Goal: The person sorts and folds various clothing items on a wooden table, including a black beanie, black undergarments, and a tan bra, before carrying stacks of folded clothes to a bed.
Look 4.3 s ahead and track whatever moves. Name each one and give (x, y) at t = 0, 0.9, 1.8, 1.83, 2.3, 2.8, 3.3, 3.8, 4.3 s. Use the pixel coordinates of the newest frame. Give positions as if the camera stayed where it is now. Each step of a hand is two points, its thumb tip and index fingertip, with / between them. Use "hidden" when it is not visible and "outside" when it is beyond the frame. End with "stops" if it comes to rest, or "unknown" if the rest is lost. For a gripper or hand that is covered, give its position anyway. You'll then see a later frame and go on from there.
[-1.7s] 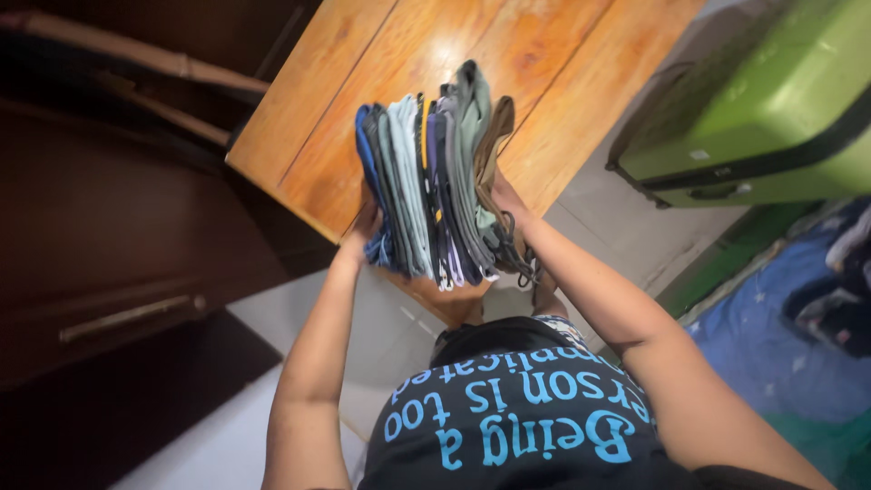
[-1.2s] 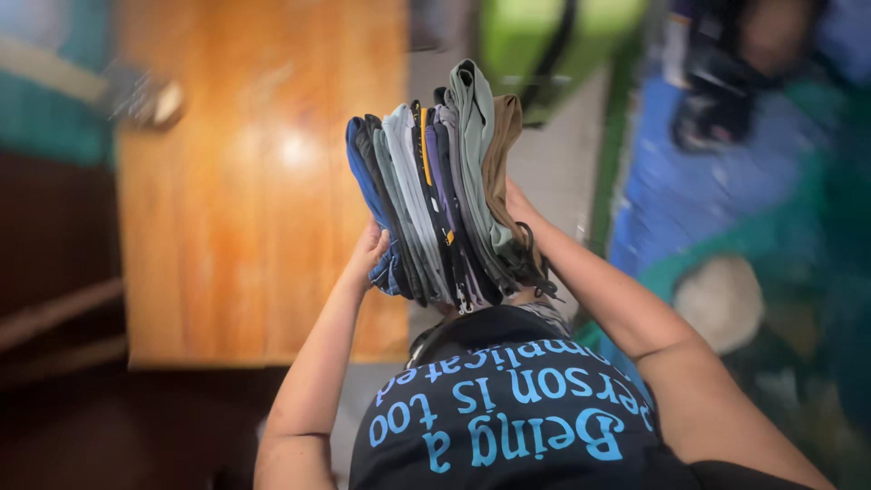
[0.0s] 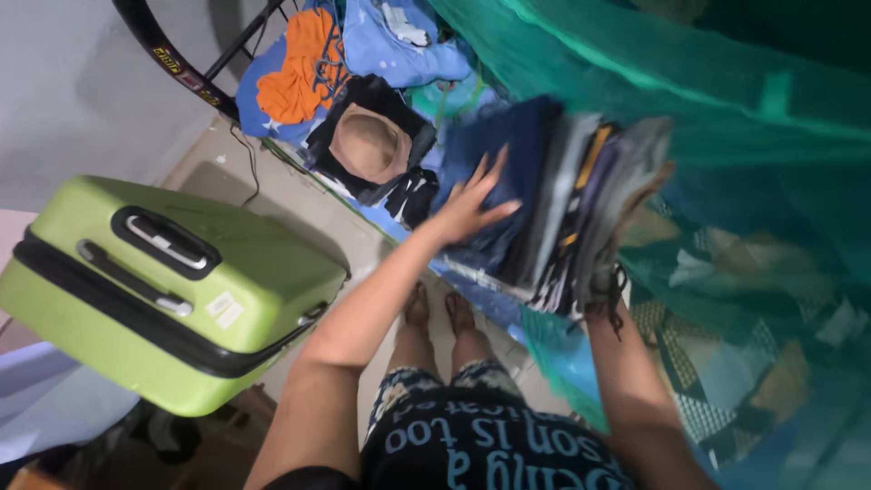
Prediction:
stack of folded clothes: (561, 204) (498, 121) (729, 150) stops
left hand: (515, 207)/(506, 148) (476, 189)/(470, 147) (462, 328)/(437, 293) (471, 329)/(445, 294) (511, 301)/(482, 275) (419, 355)/(378, 355) (341, 337)/(301, 358) (370, 333)/(347, 364) (369, 425)/(355, 459)
right hand: (573, 207)/(568, 199) (503, 194)/(512, 154) (511, 264)/(502, 235) (519, 265)/(510, 237) (554, 265)/(535, 242) (441, 293)/(413, 285) (252, 286)/(230, 287) (148, 337)/(114, 327) (271, 341)/(260, 344)

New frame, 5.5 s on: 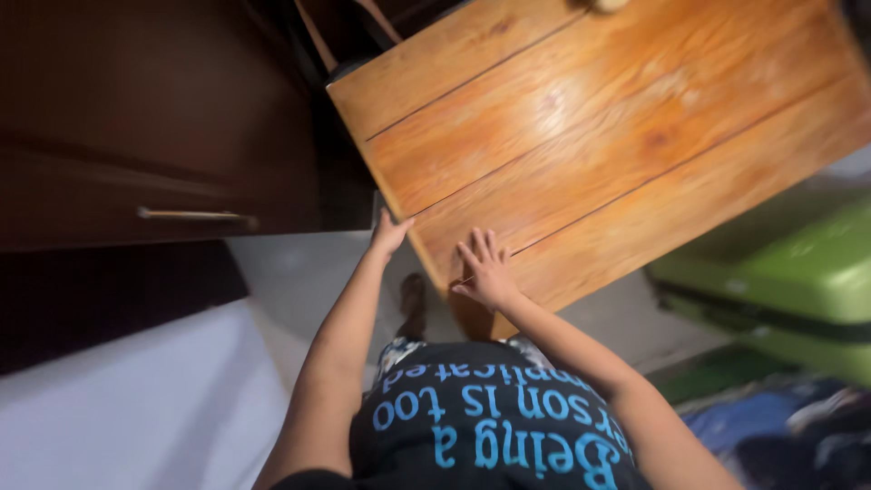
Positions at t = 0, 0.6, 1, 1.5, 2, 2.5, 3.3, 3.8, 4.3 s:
wooden plank table: (599, 136) (582, 145) (582, 149) (591, 149) (584, 130) stops
left hand: (416, 214)/(385, 201) (397, 203)/(393, 197) (399, 203)/(394, 196) (403, 202)/(394, 193) (345, 110)/(343, 92) (314, 114)/(311, 102) (449, 236)/(448, 200) (482, 272)/(471, 213) (482, 274)/(469, 213)
right hand: (458, 290)/(462, 241) (422, 272)/(413, 226) (425, 274)/(413, 228) (426, 274)/(414, 230) (424, 266)/(410, 220) (415, 238)/(402, 202) (511, 308)/(532, 271) (619, 348)/(633, 313) (636, 275)/(644, 235)

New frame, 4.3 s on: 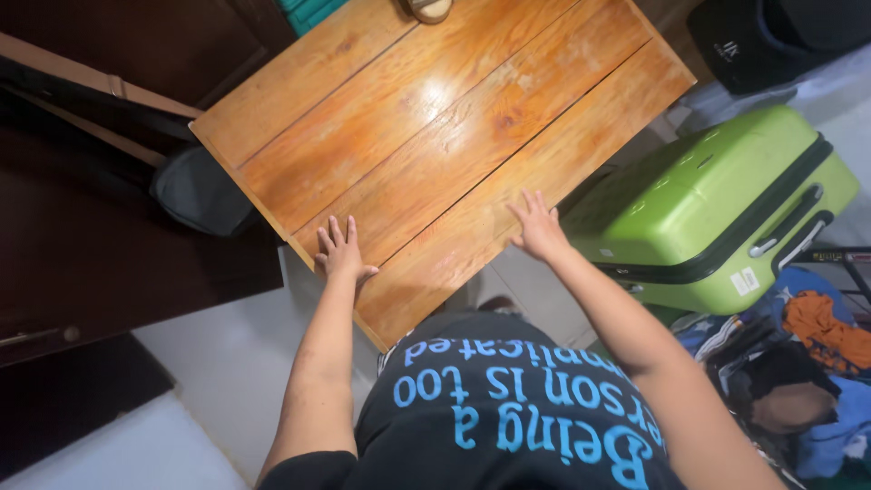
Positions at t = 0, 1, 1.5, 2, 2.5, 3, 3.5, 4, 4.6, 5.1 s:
wooden desk lamp with black block base: (430, 8) (430, 8) (430, 8) (430, 8) (430, 8) (430, 8) (430, 8) outside outside outside
left hand: (376, 276)/(350, 220) (440, 237)/(398, 182) (439, 235)/(396, 178) (442, 233)/(398, 176) (441, 230)/(396, 175) (441, 232)/(396, 177) (438, 233)/(397, 177) (433, 202)/(398, 150) stops
right hand: (511, 244)/(509, 206) (580, 178)/(547, 124) (575, 179)/(544, 125) (578, 176)/(547, 125) (610, 142)/(573, 131) (610, 153)/(572, 133) (531, 110)/(526, 82) (426, 19)/outside outside outside

